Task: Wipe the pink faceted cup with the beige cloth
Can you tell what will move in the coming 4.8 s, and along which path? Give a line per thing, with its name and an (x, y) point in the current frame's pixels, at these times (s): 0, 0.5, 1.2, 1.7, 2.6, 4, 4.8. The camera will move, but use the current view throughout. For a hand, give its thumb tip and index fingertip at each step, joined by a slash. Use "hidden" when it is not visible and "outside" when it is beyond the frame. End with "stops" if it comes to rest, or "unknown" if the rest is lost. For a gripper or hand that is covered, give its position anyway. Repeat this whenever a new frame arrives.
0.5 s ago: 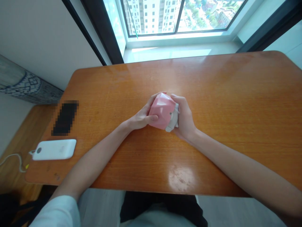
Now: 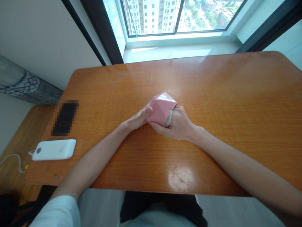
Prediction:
beige cloth: (169, 118) (175, 117) (175, 117) (172, 119) (179, 113) hidden (175, 123)
left hand: (149, 108)/(167, 96) (161, 125)/(164, 90) (150, 120)/(165, 88) (161, 127)/(166, 93) (165, 131)/(165, 86) (159, 136)/(167, 94) (155, 124)/(171, 96)
right hand: (151, 123)/(163, 125) (173, 88)/(164, 105) (163, 102)/(166, 113) (167, 100)/(164, 115) (176, 81)/(165, 101) unknown

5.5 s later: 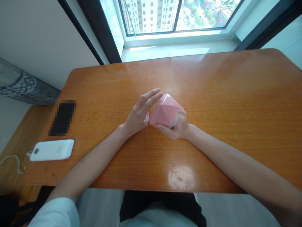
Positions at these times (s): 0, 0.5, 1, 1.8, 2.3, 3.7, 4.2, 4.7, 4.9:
pink faceted cup: (165, 111) (165, 113) (165, 117) (162, 117) (164, 117) (167, 115) stops
beige cloth: (175, 122) (176, 121) (179, 119) (173, 121) (177, 120) (180, 109) stops
left hand: (158, 116)/(160, 96) (163, 127)/(162, 100) (165, 134)/(163, 98) (163, 139)/(163, 98) (163, 129)/(159, 106) (163, 123)/(165, 106) (163, 125)/(165, 102) (165, 131)/(164, 100) (165, 132)/(163, 99)
right hand: (157, 125)/(161, 125) (158, 127)/(165, 127) (167, 131)/(172, 129) (159, 130)/(167, 129) (162, 129)/(170, 128) (173, 112)/(169, 120) (175, 112)/(172, 121) (177, 113)/(174, 120) (178, 113)/(173, 120)

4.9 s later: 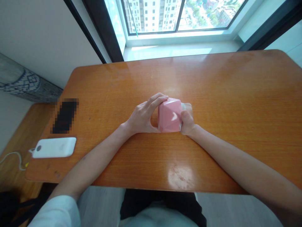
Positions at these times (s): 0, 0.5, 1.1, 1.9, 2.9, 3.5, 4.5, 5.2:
beige cloth: (183, 108) (182, 110) (179, 114) (182, 112) (182, 107) (179, 106) (179, 106) (183, 110)
left hand: (167, 131)/(167, 99) (167, 136)/(165, 99) (164, 137)/(165, 104) (164, 138)/(162, 91) (166, 129)/(164, 98) (166, 130)/(166, 99) (166, 131)/(166, 100) (167, 134)/(167, 98)
right hand: (181, 113)/(176, 120) (176, 119)/(175, 123) (167, 125)/(173, 126) (170, 116)/(176, 123) (173, 110)/(175, 119) (174, 109)/(172, 120) (176, 110)/(174, 122) (175, 116)/(177, 123)

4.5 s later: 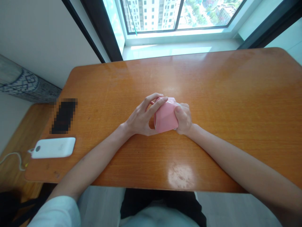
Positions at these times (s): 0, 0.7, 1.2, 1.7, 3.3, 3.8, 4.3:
beige cloth: (178, 105) (182, 109) (180, 111) (176, 114) hidden hidden (175, 124)
left hand: (165, 131)/(165, 99) (167, 133)/(166, 97) (167, 136)/(166, 96) (165, 136)/(167, 102) (167, 132)/(167, 101) (170, 134)/(166, 96) (168, 136)/(164, 94)
right hand: (175, 110)/(173, 121) (174, 115)/(176, 122) (170, 119)/(175, 122) (165, 122)/(173, 126) unknown

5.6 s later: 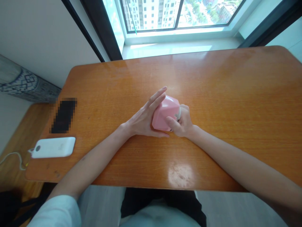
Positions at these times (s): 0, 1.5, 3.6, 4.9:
beige cloth: (179, 113) (176, 127) hidden (172, 123)
left hand: (167, 141)/(164, 93) (166, 138)/(167, 102) (164, 141)/(167, 101) (162, 141)/(160, 98)
right hand: (162, 118)/(173, 124) (173, 102)/(160, 108) unknown

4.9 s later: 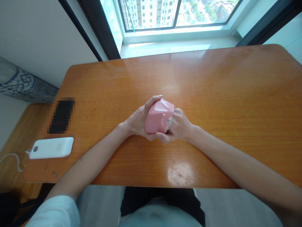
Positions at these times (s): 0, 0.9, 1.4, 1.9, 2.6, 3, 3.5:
pink faceted cup: (159, 116) (166, 114) (164, 115) stops
beige cloth: (170, 122) (181, 117) (178, 119) (177, 121) (177, 125) (176, 127) (173, 132)
left hand: (160, 140)/(158, 97) (164, 140)/(166, 97) (164, 139)/(166, 101) (162, 142)/(164, 100) (163, 141)/(162, 100) (162, 143)/(162, 101) (160, 146)/(160, 100)
right hand: (151, 133)/(164, 127) (168, 92)/(162, 103) (168, 90)/(157, 104) (174, 88)/(156, 105) (172, 96)/(158, 104) (174, 99)/(158, 112) (169, 108)/(157, 113)

